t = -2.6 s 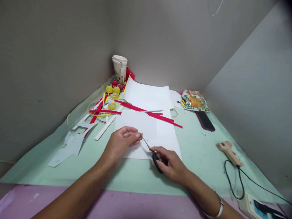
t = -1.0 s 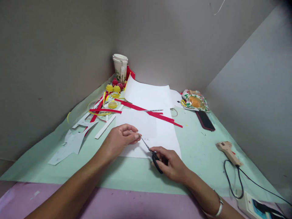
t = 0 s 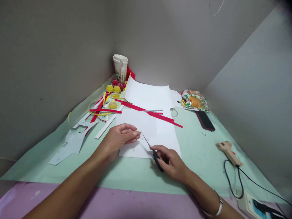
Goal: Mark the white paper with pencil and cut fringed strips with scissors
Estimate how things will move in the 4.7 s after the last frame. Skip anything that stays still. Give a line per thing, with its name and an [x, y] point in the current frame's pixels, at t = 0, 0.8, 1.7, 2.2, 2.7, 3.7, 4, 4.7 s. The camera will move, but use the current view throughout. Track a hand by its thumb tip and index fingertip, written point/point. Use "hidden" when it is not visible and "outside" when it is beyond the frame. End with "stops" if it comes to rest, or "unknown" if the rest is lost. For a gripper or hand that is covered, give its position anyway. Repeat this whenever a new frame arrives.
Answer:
black-handled scissors: [153, 150] [153, 151] [153, 151] [153, 151] [153, 148] [163, 158] [160, 163] [156, 166]
small white paper piece: [140, 133] [140, 132] [140, 134] [140, 134] [140, 131] [154, 139] [153, 137] [147, 138]
left hand: [140, 132]/[136, 131] [140, 131]/[137, 130] [142, 132]/[138, 131] [141, 133]/[138, 131] [138, 131]/[138, 129] [153, 140]/[154, 139] [149, 139]/[151, 137] [146, 138]/[149, 137]
right hand: [157, 161]/[150, 150] [157, 162]/[150, 150] [156, 161]/[149, 151] [157, 162]/[149, 151] [156, 158]/[150, 148] [163, 170]/[160, 155] [162, 177]/[157, 160] [158, 181]/[152, 165]

